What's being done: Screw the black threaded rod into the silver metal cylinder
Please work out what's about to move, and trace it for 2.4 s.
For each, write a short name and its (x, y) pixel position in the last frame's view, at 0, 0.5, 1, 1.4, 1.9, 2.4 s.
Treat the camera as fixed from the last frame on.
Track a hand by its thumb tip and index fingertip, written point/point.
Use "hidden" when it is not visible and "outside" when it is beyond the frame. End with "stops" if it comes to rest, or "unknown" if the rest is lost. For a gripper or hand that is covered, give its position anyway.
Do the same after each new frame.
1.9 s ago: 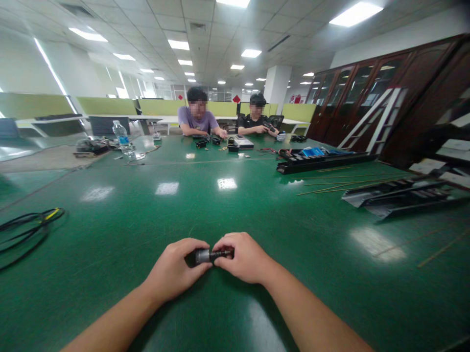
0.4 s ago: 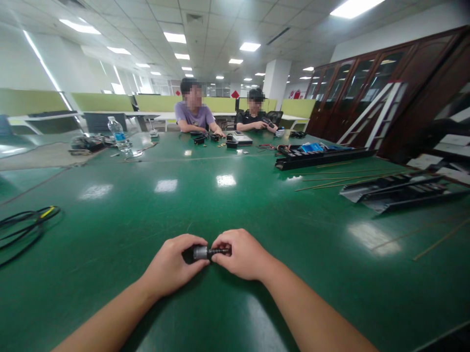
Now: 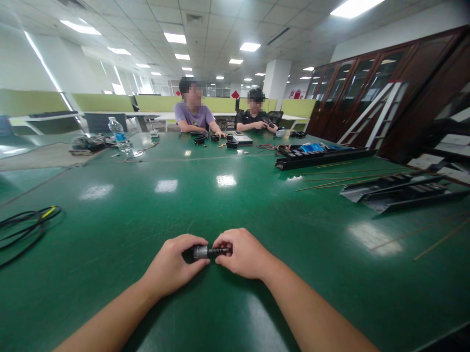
left hand: (205, 259)/(208, 248) (204, 258)/(207, 247) (205, 257)/(208, 246) (204, 257)/(206, 246) (203, 256)/(205, 244) (201, 252)/(202, 240)
right hand: (219, 260)/(214, 254) (216, 257)/(215, 253) (217, 254)/(216, 252) (216, 254)/(216, 252) (218, 253)/(217, 250) (220, 246)/(220, 245)

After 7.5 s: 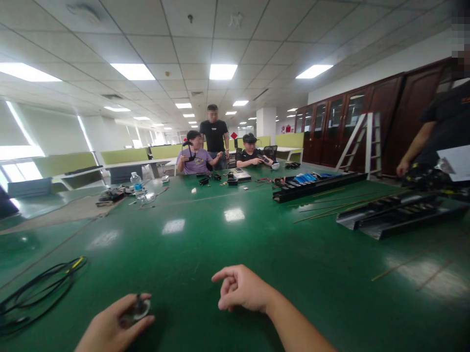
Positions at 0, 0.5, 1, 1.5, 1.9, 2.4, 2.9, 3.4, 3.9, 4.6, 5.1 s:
silver metal cylinder with black threaded rod: (139, 309) (205, 284) (208, 284) stops
left hand: (156, 314)/(151, 300) (209, 292)/(211, 278) (209, 294)/(211, 273) (210, 297)/(213, 283) stops
right hand: (220, 314)/(212, 284) (229, 295)/(222, 260) (225, 297)/(218, 278) (219, 296)/(215, 288) (218, 294)/(215, 288) (220, 291)/(218, 288) (221, 295)/(219, 289) (221, 291)/(220, 289) stops

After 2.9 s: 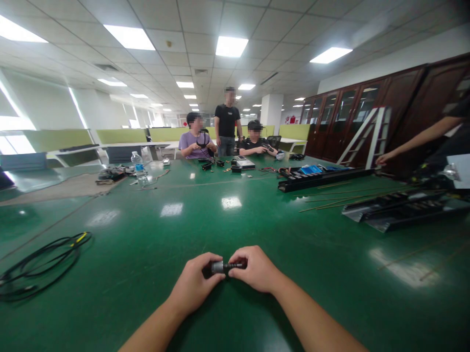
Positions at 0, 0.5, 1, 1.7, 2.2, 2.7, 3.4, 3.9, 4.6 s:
right hand: (231, 274)/(228, 268) (232, 270)/(230, 269) (233, 270)/(231, 268) (234, 268)/(232, 267) (233, 269)/(232, 266) (234, 268)/(232, 267) stops

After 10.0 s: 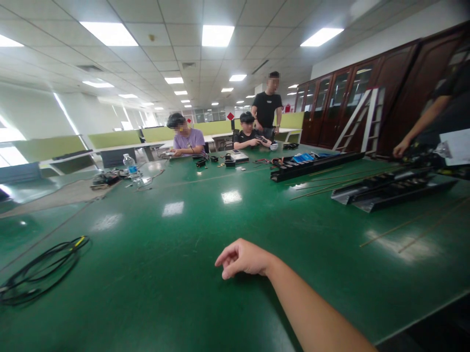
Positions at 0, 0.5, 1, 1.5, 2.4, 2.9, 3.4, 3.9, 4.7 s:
silver metal cylinder with black threaded rod: hidden hidden (117, 285) (205, 252) (210, 251) (212, 252) (213, 254) (213, 256) (213, 259)
right hand: (222, 282)/(216, 268) (224, 284)/(215, 267) (221, 276)/(215, 262) (216, 262)/(221, 244) (225, 259)/(218, 242) (223, 257)/(216, 251) (221, 256)/(217, 254) (222, 260)/(218, 256) (223, 263)/(220, 260)

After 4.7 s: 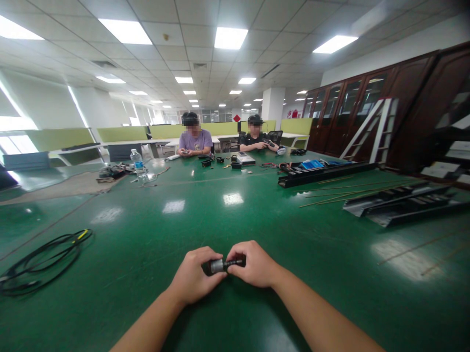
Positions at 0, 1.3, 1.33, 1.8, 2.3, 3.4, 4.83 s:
right hand: (231, 270)/(228, 266) (232, 272)/(231, 268) (232, 272)/(232, 268) (231, 271)/(232, 268) (231, 270)/(233, 267) (233, 266)/(235, 263) (235, 263)/(236, 261)

